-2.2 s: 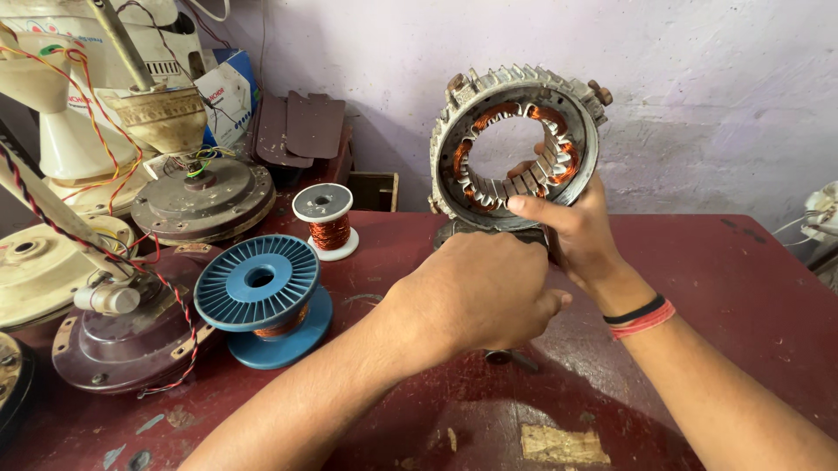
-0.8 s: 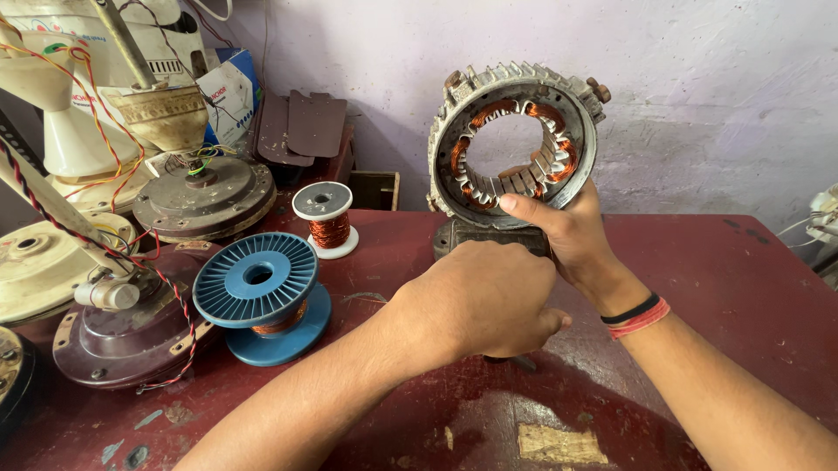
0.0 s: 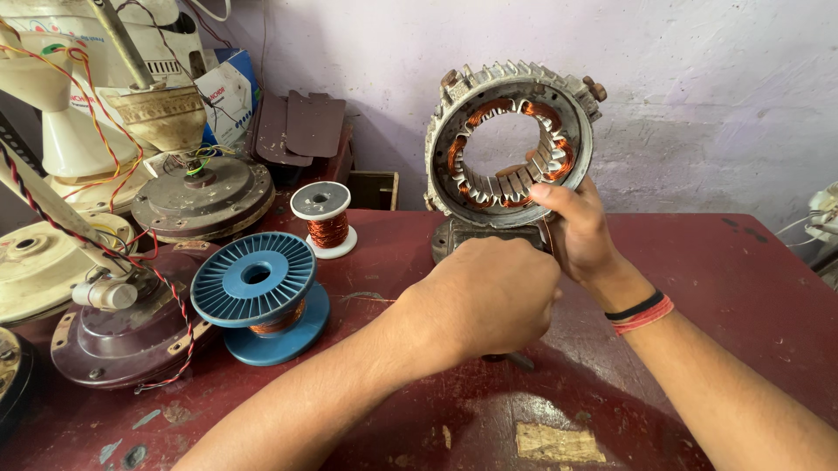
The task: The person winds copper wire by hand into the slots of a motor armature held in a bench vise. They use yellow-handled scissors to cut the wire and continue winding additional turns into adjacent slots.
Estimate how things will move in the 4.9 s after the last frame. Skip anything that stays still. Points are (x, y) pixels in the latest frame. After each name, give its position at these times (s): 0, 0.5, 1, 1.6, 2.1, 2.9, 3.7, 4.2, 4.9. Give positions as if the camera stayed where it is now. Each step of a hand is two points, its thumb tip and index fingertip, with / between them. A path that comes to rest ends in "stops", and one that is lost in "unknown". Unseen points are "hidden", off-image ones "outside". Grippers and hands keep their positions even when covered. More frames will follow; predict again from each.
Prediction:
thin strand of copper wire: (547, 238) (554, 237) (547, 246) (546, 265) hidden hidden hidden hidden (455, 303)
left hand: (552, 307)/(520, 305) (536, 314)/(527, 305) (533, 313)/(521, 305) (546, 358)/(496, 341) (536, 302)/(498, 212) (524, 306)/(505, 199) (517, 310)/(500, 198) (512, 294)/(495, 221) (421, 141)/(465, 125)
right hand: (541, 188)/(526, 158) (548, 189)/(526, 160) (508, 204)/(510, 172) (513, 203)/(515, 161) (529, 187)/(543, 134) (546, 192)/(555, 141) (542, 192)/(537, 162) (523, 196)/(529, 155) (533, 189)/(550, 139)

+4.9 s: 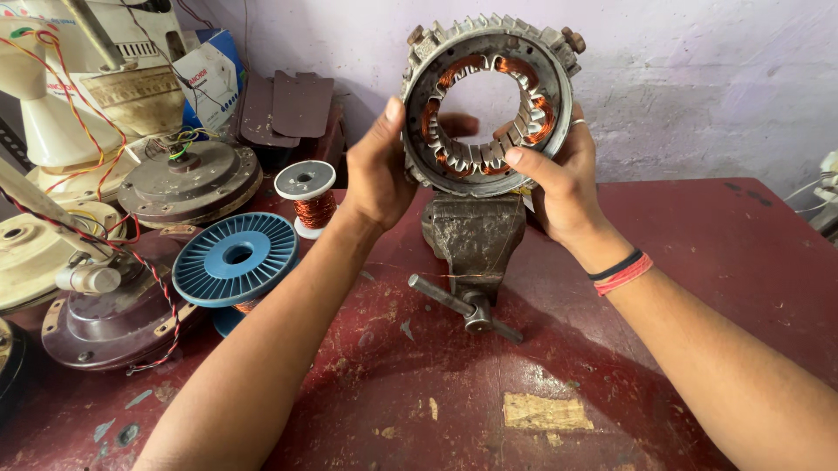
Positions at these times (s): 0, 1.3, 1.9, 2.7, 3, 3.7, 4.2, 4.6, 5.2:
thin strand of copper wire: (439, 275) (484, 258) (424, 268) (429, 317) stops
left hand: (392, 107)/(441, 90) (449, 172)/(460, 112) (445, 174)/(465, 124) (442, 177)/(470, 131) (440, 181)/(469, 124) (446, 178)/(469, 120) (445, 178)/(468, 123) (448, 177)/(469, 123) (447, 181)/(473, 132)
right hand: (513, 153)/(531, 101) (499, 268)/(487, 257) (460, 308)/(462, 307) (497, 316)/(475, 290) (650, 69)/(621, 36) (516, 153)/(516, 121) (509, 157)/(505, 134) (514, 161)/(504, 149) (521, 158)/(510, 153)

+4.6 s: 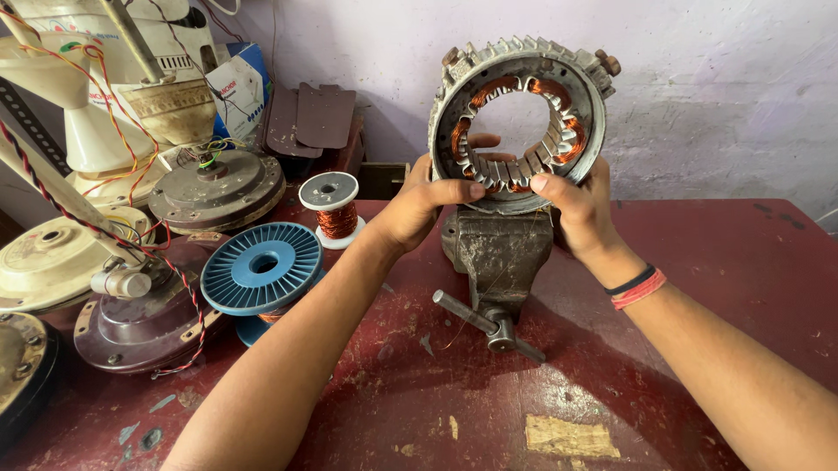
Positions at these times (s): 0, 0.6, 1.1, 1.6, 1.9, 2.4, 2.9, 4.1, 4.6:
left hand: (476, 195)/(497, 141) (475, 199)/(500, 149) (472, 197)/(497, 147) (472, 198)/(497, 151) (470, 197)/(496, 151) (475, 195)/(495, 151) (477, 192)/(495, 151) (333, 218)/(313, 152) (304, 247)/(318, 242)
right hand: (542, 180)/(531, 168) (549, 177)/(537, 171) (542, 176)/(532, 155) (541, 179)/(528, 158) (539, 184)/(529, 165) (538, 184)/(532, 173) (544, 181)/(533, 153) (809, 13)/(746, 70) (783, 28)/(748, 84)

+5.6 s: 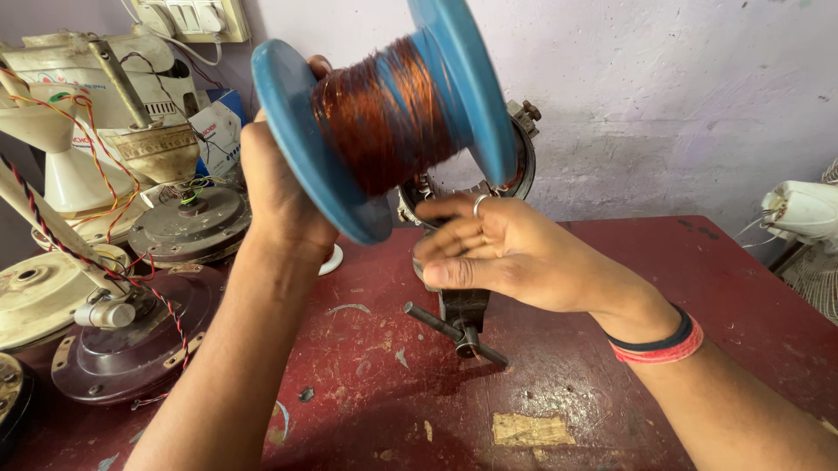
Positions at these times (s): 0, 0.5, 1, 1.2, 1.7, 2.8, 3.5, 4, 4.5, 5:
large blue spool of copper wire: (382, 115) (332, 199) (236, 169) (150, 121) (91, 134) (309, 138) (261, 178) (317, 297) (323, 350) (297, 402)
thin strand of copper wire: (439, 225) (573, 113) (647, 58) (605, 256) (548, 243) (500, 304) (643, 307) (517, 276) (538, 323) (510, 296)
left hand: (297, 87)/(320, 73) (296, 96)/(327, 94) (178, 60)/(211, 54) (139, 45)/(170, 36) (93, 57)/(128, 51) (302, 86)/(335, 96) (273, 91)/(306, 109) (356, 221)/(365, 225) (353, 286)/(361, 291) (329, 125)/(349, 125)
right hand: (437, 275)/(421, 226) (625, 116)/(596, 180) (797, 57)/(774, 137) (783, 69)/(759, 128) (637, 94)/(633, 138) (458, 283)/(470, 252) (674, 117)/(661, 165) outside (697, 368)/(598, 347) (630, 222)/(596, 197)

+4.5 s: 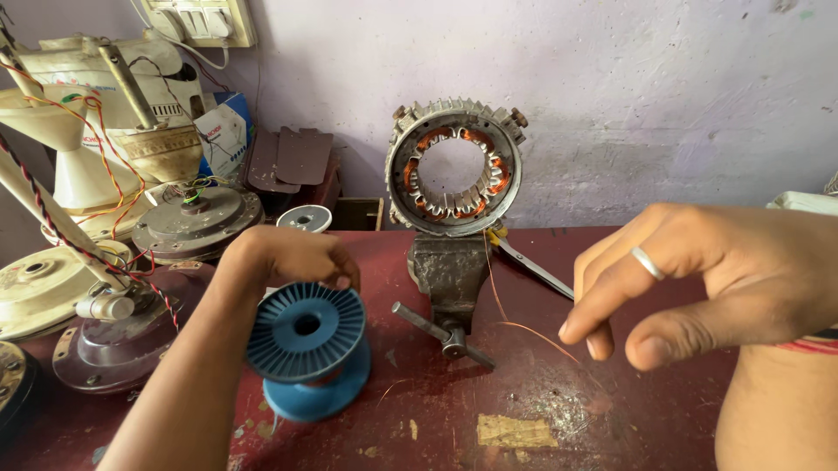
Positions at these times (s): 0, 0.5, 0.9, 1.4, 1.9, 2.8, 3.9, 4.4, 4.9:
large blue spool of copper wire: (309, 348) (277, 393) stops
thin strand of copper wire: (517, 326) (493, 300) (495, 307) (497, 301) (497, 301) (547, 374) (580, 327) (525, 327) (473, 277)
left hand: (344, 287)/(352, 292) (323, 131)/(343, 131) (393, 182)/(413, 170) (385, 161)/(424, 161) (408, 177)/(413, 173) (450, 277)/(490, 235) (474, 249)/(458, 252) (474, 244)/(456, 248) (468, 238)/(457, 212)
right hand: (644, 367)/(563, 348) (602, 230)/(573, 206) (517, 179)/(522, 118) (477, 217)/(478, 182) (482, 217)/(494, 208) (475, 290)/(501, 295) (480, 236)/(487, 231) (514, 257)/(498, 243) (492, 225)/(477, 202)

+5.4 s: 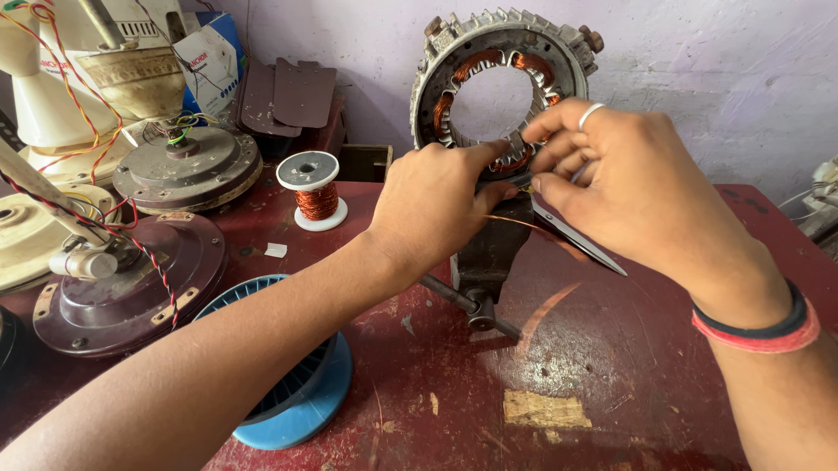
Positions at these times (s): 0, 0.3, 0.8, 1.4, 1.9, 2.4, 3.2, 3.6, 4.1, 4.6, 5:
thin strand of copper wire: (537, 230) (462, 308) (500, 258) (469, 302) (485, 292) (573, 302) (556, 278) (576, 287) (546, 269) (577, 264) (554, 313)
left hand: (514, 188)/(507, 152) (510, 184)/(508, 150) (449, 138)/(459, 128) (510, 185)/(512, 120) (509, 175)/(503, 140) (553, 228)/(502, 229) (501, 222)/(512, 154) (508, 216)/(511, 163) (518, 191)/(516, 180) (523, 182)/(520, 161) (529, 223)/(523, 214)
right hand: (540, 182)/(527, 139) (543, 164)/(534, 145) (561, 150)/(530, 125) (557, 159)/(526, 123) (545, 154)/(542, 135) (531, 150)/(530, 137) (564, 114)/(544, 114) (622, 21)/(594, 35) (561, 61)/(522, 120) (588, 49)/(507, 119) (571, 60)/(503, 124)

